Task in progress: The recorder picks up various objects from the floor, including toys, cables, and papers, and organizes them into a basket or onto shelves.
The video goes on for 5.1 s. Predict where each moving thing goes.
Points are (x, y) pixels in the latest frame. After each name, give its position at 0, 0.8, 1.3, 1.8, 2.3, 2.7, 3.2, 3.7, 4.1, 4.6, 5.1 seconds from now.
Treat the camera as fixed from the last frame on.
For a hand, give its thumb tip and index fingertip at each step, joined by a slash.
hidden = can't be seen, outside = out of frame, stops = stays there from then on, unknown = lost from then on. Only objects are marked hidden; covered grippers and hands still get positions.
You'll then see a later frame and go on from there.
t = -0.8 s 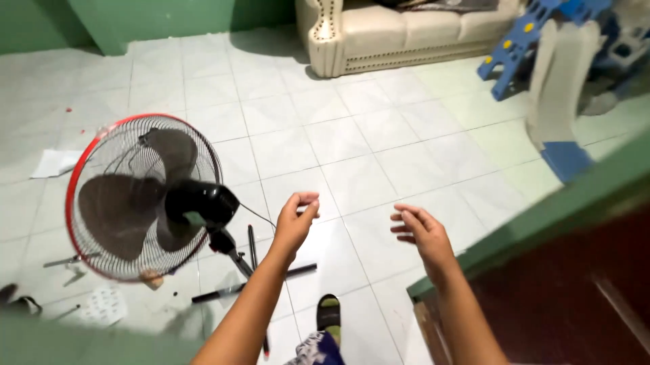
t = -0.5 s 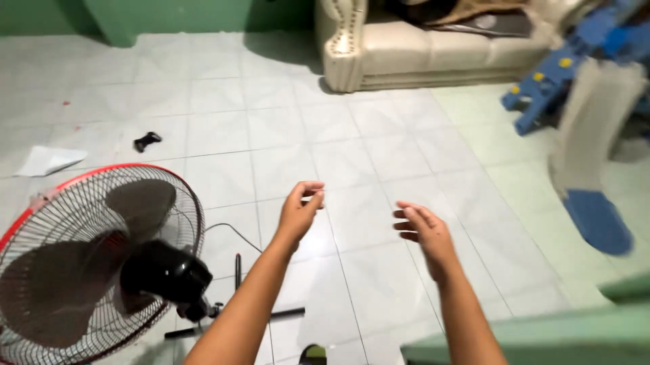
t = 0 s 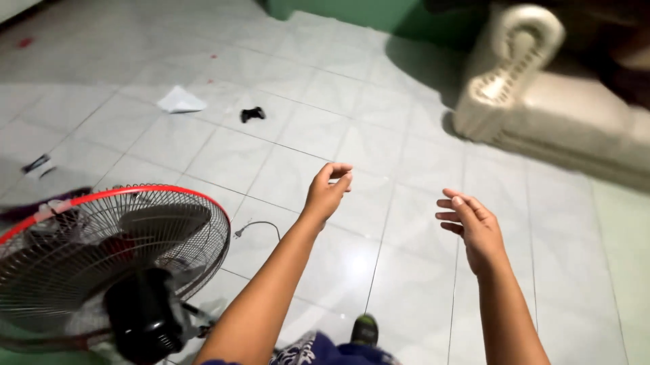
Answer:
black game controller: (252, 115) (252, 115) (252, 115) (252, 115) (252, 115) (248, 115) (223, 81) (177, 3) outside outside outside
white printed paper sheet: (180, 100) (180, 100) (180, 100) (180, 100) (180, 100) (180, 100) (182, 84) (144, 47) outside outside outside
left hand: (350, 178)/(350, 172) (235, 63)/(237, 65) (203, 27)/(203, 31) (195, 65)/(193, 68) (214, 105)/(211, 108) (199, 112)/(197, 113) (175, 73)/(175, 75) (140, 39)/(139, 41) outside outside outside
right hand: (456, 202)/(444, 194) (310, 50)/(305, 51) (262, 26)/(261, 27) (247, 69)/(248, 67) (251, 109)/(247, 104) (250, 113)/(247, 111) (227, 78)/(223, 76) outside outside outside outside

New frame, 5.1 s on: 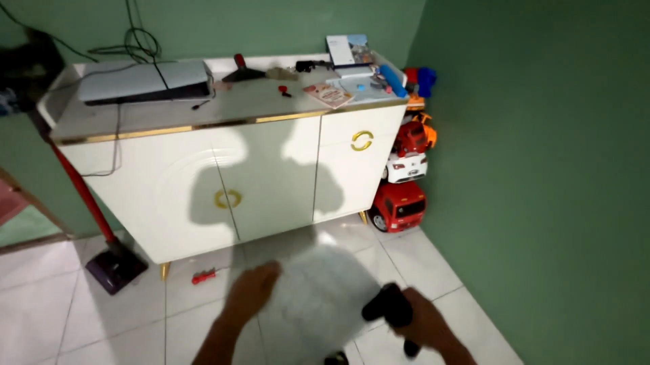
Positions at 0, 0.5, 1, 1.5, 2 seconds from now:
black game controller: (393, 310) (379, 159) (362, 135) (379, 141) (382, 120)
white printed paper sheet: (320, 299) (305, 176) (301, 168) (308, 177) (316, 164)
white drawer with gold ring handle: (362, 132) (362, 132) (364, 127) (377, 125) (383, 132)
left hand: (276, 271)/(278, 267) (275, 166)/(272, 167) (277, 169)/(278, 173) (280, 170)/(278, 175) (291, 153)/(291, 157)
right hand: (394, 324)/(399, 299) (382, 166)/(382, 152) (369, 142)/(366, 130) (385, 143)/(374, 132) (393, 122)/(379, 110)

